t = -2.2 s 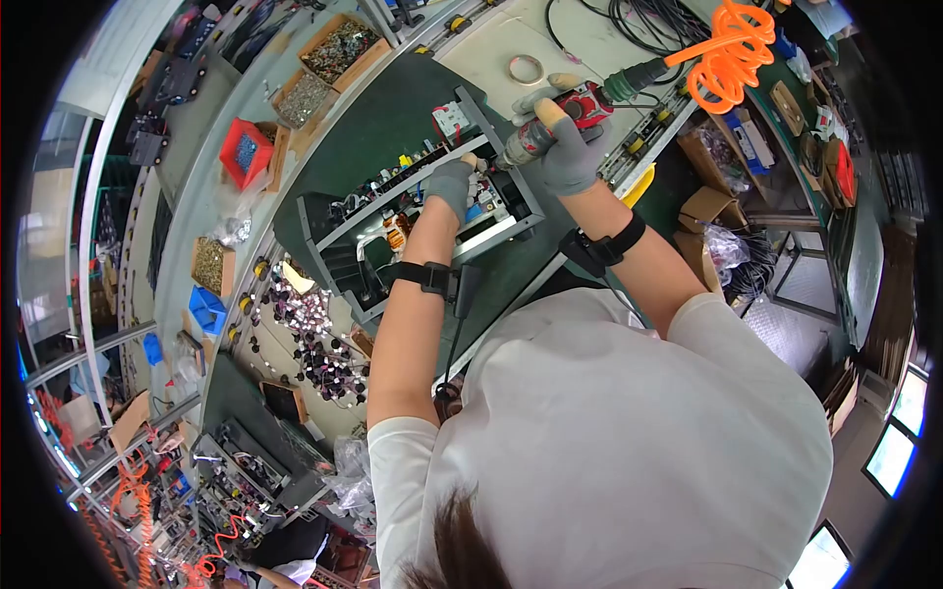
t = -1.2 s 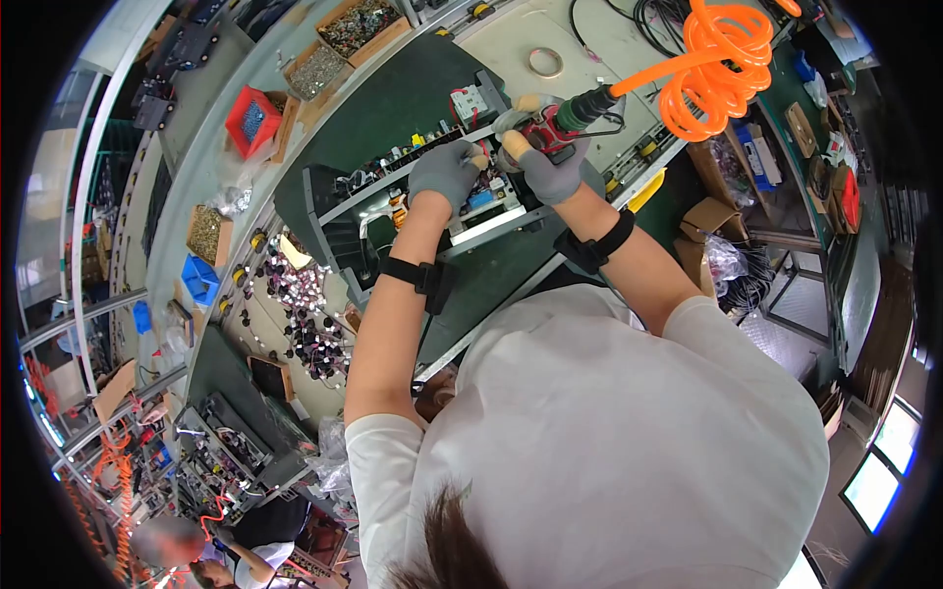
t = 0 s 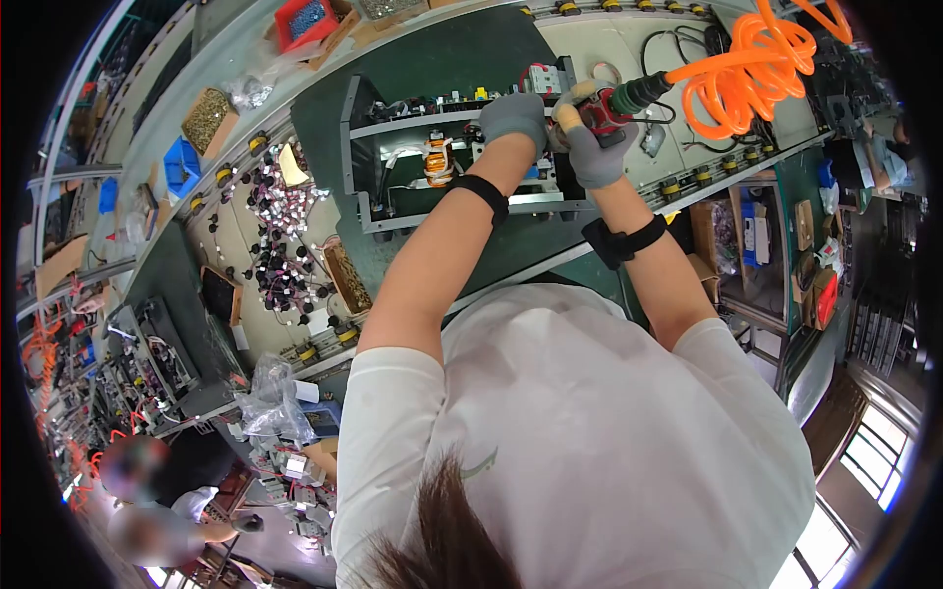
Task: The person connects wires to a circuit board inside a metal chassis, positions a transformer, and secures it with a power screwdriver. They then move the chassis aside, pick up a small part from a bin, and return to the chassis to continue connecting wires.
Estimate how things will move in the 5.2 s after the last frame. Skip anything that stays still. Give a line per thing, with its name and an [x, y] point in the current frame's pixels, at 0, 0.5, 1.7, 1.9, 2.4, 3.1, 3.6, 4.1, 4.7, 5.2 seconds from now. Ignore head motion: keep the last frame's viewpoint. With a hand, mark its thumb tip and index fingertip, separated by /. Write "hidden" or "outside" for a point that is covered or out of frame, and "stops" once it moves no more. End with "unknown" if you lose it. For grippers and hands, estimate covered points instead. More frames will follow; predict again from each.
red pneumatic screwdriver: [601, 112] [664, 133] [658, 241] [656, 244] [640, 249] hidden hidden hidden hidden hidden
metal chassis with circuit boards: [460, 155] [460, 153] [480, 146] [477, 145] [474, 145] [467, 159] [461, 188] [414, 122] [461, 116] [652, 75]
dark green conveyor pallet: [463, 155] [463, 155] [463, 155] [463, 155] [463, 155] [463, 155] [463, 155] [463, 155] [463, 155] [612, 100]
left hand: [535, 134]/[529, 122] [377, 182]/[378, 163] [363, 174]/[336, 161] [361, 151]/[341, 141] [355, 150]/[340, 151] [351, 180]/[344, 177] [345, 218]/[339, 221] [325, 198]/[310, 195] [368, 187]/[328, 191] [554, 136]/[540, 94]
right hand: [557, 115]/[572, 98] [655, 115]/[671, 88] [645, 243]/[658, 235] [647, 245]/[655, 237] [625, 251]/[638, 244] [593, 94]/[597, 90] [584, 98]/[583, 84] [570, 134]/[566, 89] [598, 163]/[588, 115] [687, 144]/[706, 114]

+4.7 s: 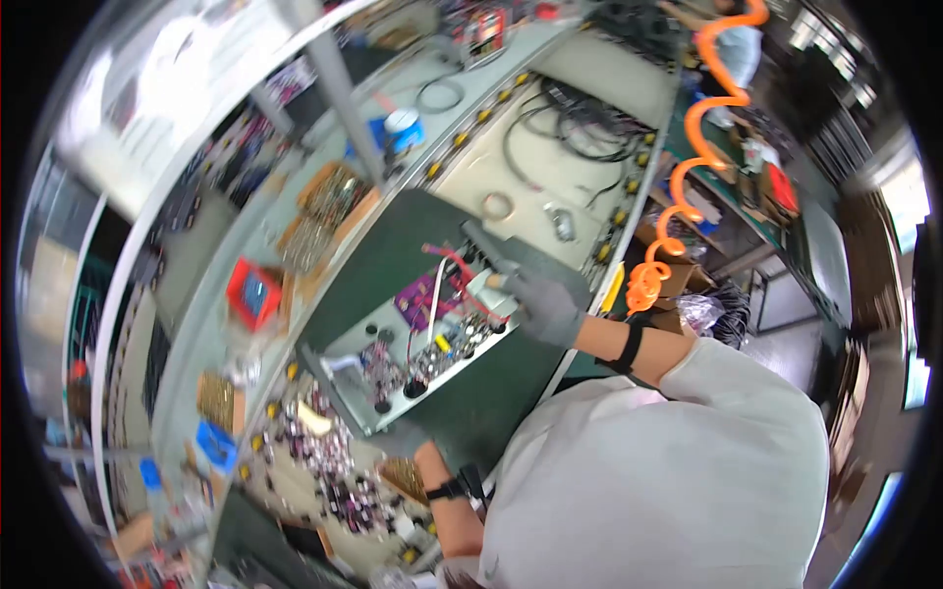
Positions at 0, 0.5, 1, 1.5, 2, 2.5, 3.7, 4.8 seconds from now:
metal chassis with circuit boards: [415, 336] [509, 199] [590, 103] stops
dark green conveyor pallet: [442, 327] [508, 229] [563, 146] stops
left hand: [383, 413]/[355, 430] [488, 298]/[458, 273] [441, 428]/[434, 418] [468, 503]/[457, 502] [490, 505]/[484, 503] [520, 517]/[515, 516] outside [350, 569]/[347, 571]
right hand: [525, 307]/[494, 283] [577, 233]/[573, 200] [565, 308]/[560, 297] [553, 266]/[556, 255] [542, 261]/[547, 257] [452, 419]/[438, 419] [453, 453]/[450, 451] [472, 427]/[469, 416]

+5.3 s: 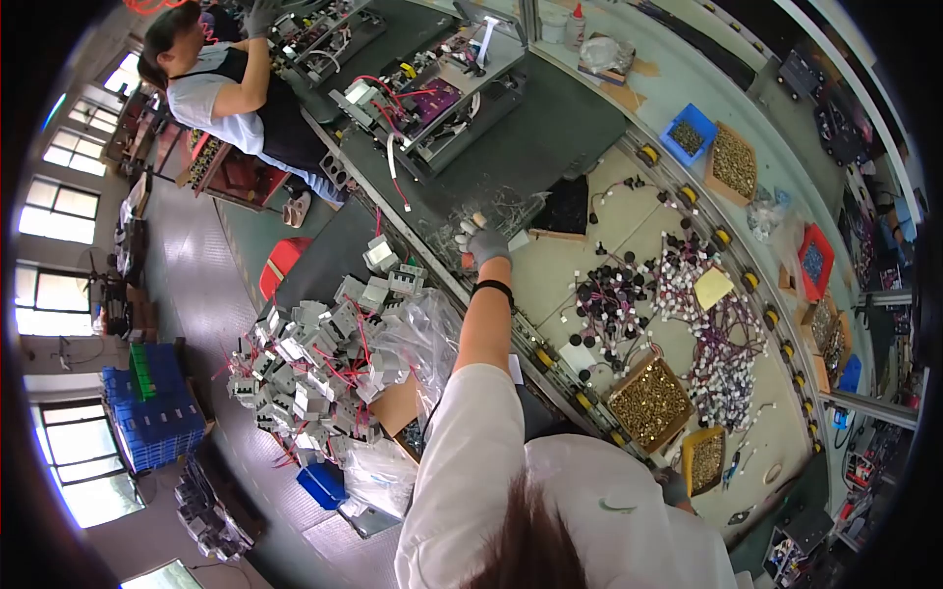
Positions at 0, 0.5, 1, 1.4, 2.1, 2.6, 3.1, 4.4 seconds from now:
metal chassis with circuit boards: [439, 96] [476, 118] [602, 251] [724, 372] [752, 433] [778, 477] [774, 480] [779, 474]
dark green conveyor pallet: [486, 147] [510, 182] [598, 267] [659, 344] [703, 399] stops
white ribbon cable: [485, 41] [485, 41] [485, 41] [485, 41] [485, 41] [807, 407] [809, 416] [808, 399]
left hand: [487, 236]/[472, 216] [541, 281]/[520, 259] [623, 425]/[622, 408] [568, 429]/[570, 410] [643, 428]/[640, 405] [708, 513]/[723, 489] stops
right hand: [655, 476]/[658, 472] [672, 438]/[672, 431] [670, 436]/[672, 424] [659, 473]/[679, 447] [742, 508]/[745, 502] [790, 423]/[788, 417] [793, 427]/[785, 425] [795, 403]/[797, 397]

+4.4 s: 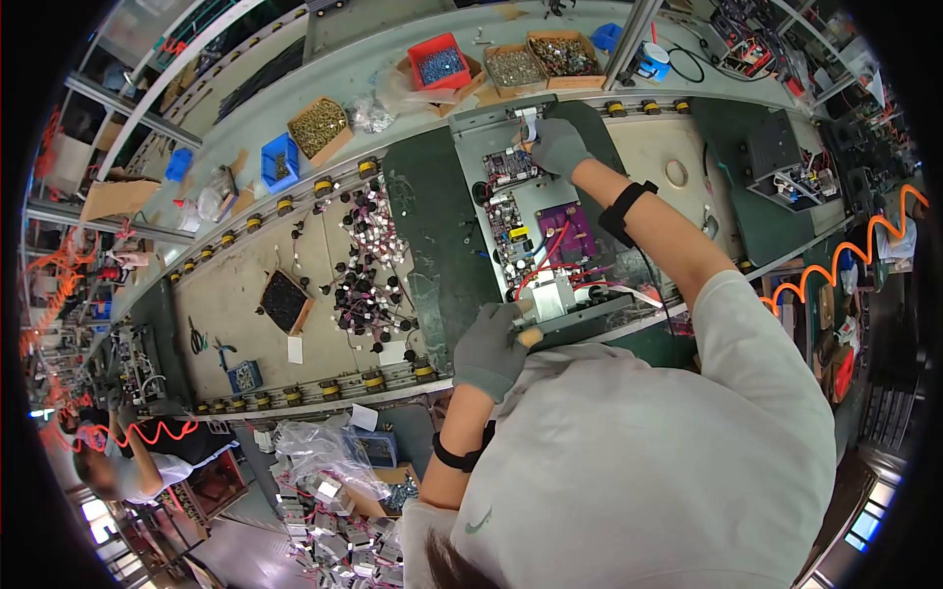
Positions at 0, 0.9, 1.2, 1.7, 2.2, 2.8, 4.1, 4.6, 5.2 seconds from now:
white-sleeved red wire: [637, 294] [637, 294] [637, 294] [637, 294] [637, 294] [637, 294] [579, 264] [533, 265] [537, 268]
left hand: [536, 334]/[524, 305] [486, 226]/[478, 213] [499, 153]/[489, 146] [509, 148]/[491, 151] [512, 145]/[488, 142] [491, 195]/[473, 181] [553, 260]/[538, 246] [509, 245]/[500, 233] [503, 252]/[500, 248]
right hand: [532, 145]/[530, 139] [521, 135]/[525, 140] [510, 140]/[522, 143] [510, 141]/[522, 136] [522, 147]/[526, 142] [634, 228]/[630, 222] [555, 245]/[552, 231] [527, 253]/[516, 240] [544, 258]/[535, 251]

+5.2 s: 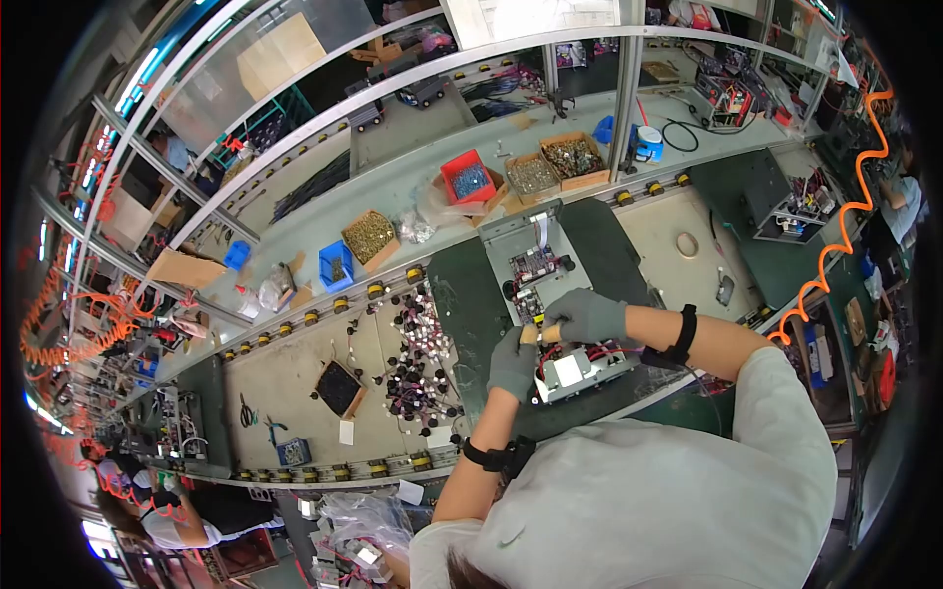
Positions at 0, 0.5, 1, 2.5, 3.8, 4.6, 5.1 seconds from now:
white-sleeved red wire: [554, 342] [584, 313] stops
left hand: [528, 334]/[527, 333] [561, 403]/[550, 389] [563, 400]/[548, 390] [558, 408]/[559, 396] [569, 407]/[553, 393] [569, 403]/[552, 395] [564, 402]/[563, 390]
right hand: [559, 333]/[552, 329] [553, 290]/[563, 291] [556, 303]/[564, 305] [563, 301]/[561, 304] [545, 261]/[559, 258] [579, 261]/[579, 243] [593, 378]/[593, 370]

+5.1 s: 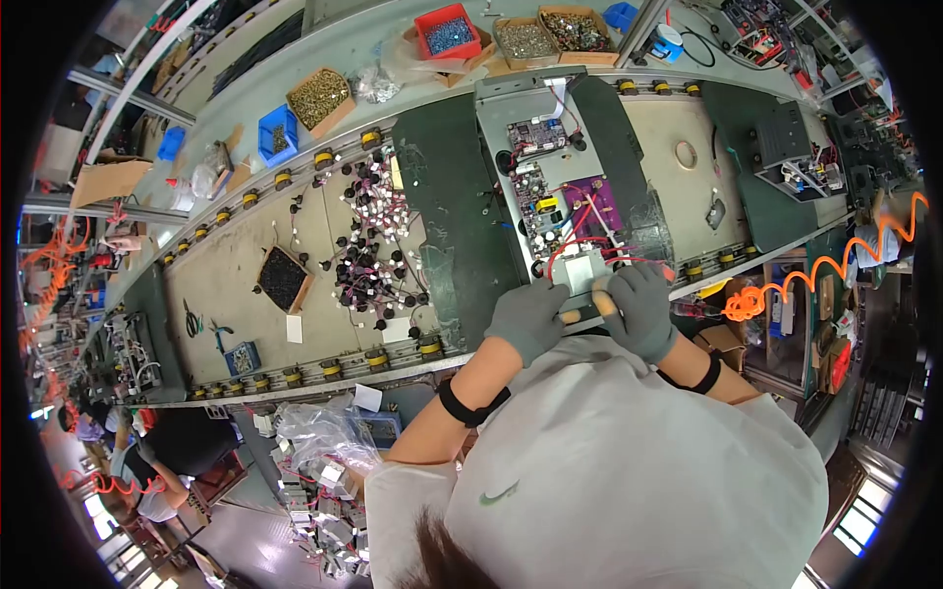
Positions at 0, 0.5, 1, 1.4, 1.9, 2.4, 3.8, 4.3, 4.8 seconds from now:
metal chassis with circuit boards: [557, 194] [626, 179] [660, 173] [660, 173] [665, 170] [657, 170] [665, 180] [676, 184] [679, 185]
dark green conveyor pallet: [523, 214] [575, 196] [611, 194] [609, 190] [609, 190] [624, 198] [668, 203] [687, 217] [687, 217]
small black wired part with white connector: hidden hidden hidden [391, 260] [352, 215] [565, 126] [591, 98] hidden hidden
left hand: [558, 314]/[558, 300] [642, 298]/[645, 274] [411, 272]/[393, 258] [389, 267]/[386, 253] [355, 225]/[351, 208] [570, 129]/[573, 116] [594, 108]/[586, 99] [587, 109]/[575, 100] [590, 106]/[576, 95]
right hand: [603, 297]/[605, 286] [683, 244]/[685, 246] [724, 232]/[725, 232] [724, 232]/[726, 232] [720, 232]/[723, 236] [689, 247]/[698, 255] [671, 255]/[680, 261] stops

